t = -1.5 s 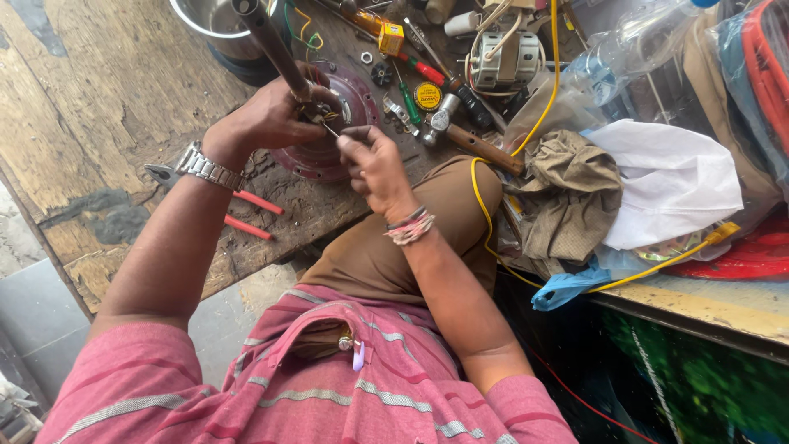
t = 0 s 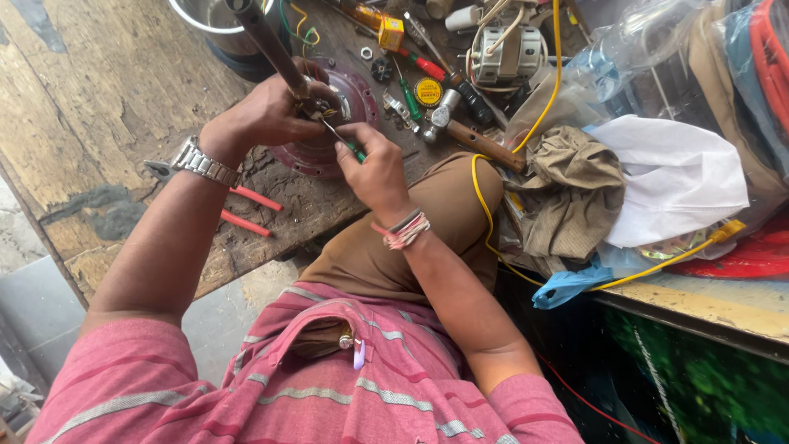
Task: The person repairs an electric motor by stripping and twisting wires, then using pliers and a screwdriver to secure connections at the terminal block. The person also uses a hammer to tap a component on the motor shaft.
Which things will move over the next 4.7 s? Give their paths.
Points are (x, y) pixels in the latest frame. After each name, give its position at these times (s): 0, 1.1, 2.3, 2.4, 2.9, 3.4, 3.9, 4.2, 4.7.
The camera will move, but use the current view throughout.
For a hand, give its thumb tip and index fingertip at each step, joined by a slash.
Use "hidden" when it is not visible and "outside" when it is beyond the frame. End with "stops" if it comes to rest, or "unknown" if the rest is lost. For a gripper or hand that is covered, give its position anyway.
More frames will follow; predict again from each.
maroon fan motor with long shaft: (320, 117) (319, 118) (309, 117) stops
left hand: (323, 135)/(335, 103) (322, 136)/(335, 103) (311, 128)/(260, 74) (308, 126)/(260, 71) (302, 132)/(266, 67) (298, 133)/(273, 116) (310, 134)/(302, 131) (307, 131)/(299, 143) (302, 139)/(274, 88)
right hand: (336, 144)/(339, 131) (338, 141)/(337, 138) (359, 102)/(360, 93) (343, 87)/(339, 80) (338, 93)/(339, 80) (330, 127)/(334, 115) (323, 138)/(334, 124) (323, 137)/(331, 127) (335, 122)/(330, 112)

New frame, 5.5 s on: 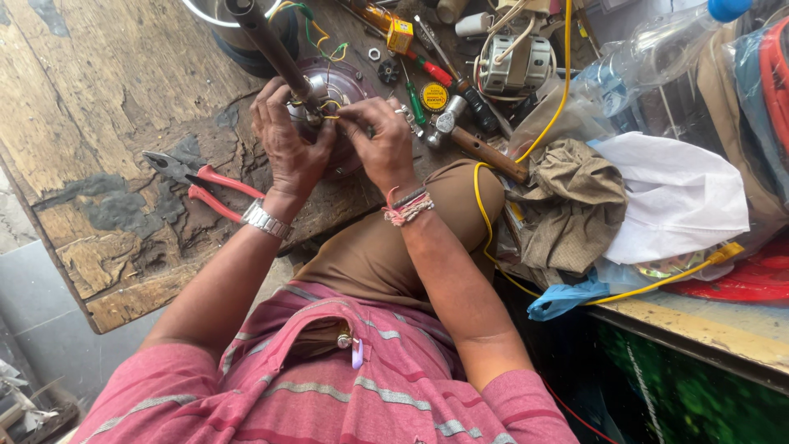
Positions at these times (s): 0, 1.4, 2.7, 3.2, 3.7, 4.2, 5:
left hand: (330, 119)/(297, 83) (313, 125)/(301, 87) (325, 121)/(304, 86) stops
right hand: (340, 118)/(343, 109) (336, 123)/(333, 107) (349, 150)/(351, 132) (350, 150)/(349, 131) (338, 141)/(353, 128) (343, 135)/(353, 135) (344, 143)/(351, 137)

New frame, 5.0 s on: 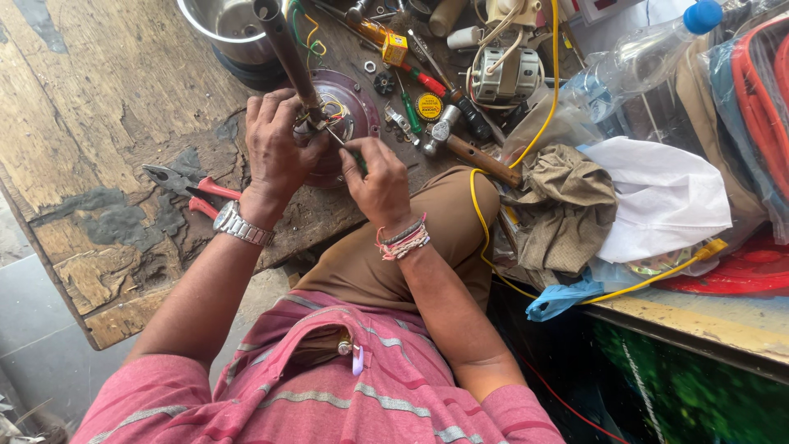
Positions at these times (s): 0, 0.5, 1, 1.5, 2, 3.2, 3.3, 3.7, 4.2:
right hand: (344, 150)/(350, 144) (342, 147)/(349, 141) (342, 147)/(347, 139) (346, 162)/(347, 145) (347, 159)/(344, 140) (345, 143)/(348, 142) (337, 152)/(343, 141) (341, 141)/(336, 142) (351, 136)/(355, 121)

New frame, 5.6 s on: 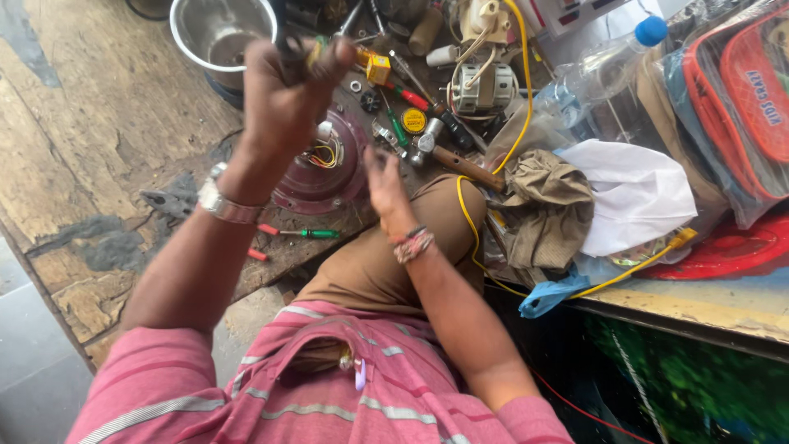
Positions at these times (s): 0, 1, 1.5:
ball-peen hammer with wooden handle: (454, 160) (450, 156) (487, 101)
left hand: (345, 49)/(337, 92) outside/(311, 38) outside/(270, 24)
right hand: (369, 145)/(373, 146) (438, 162)/(446, 143) (500, 91)/(484, 96)

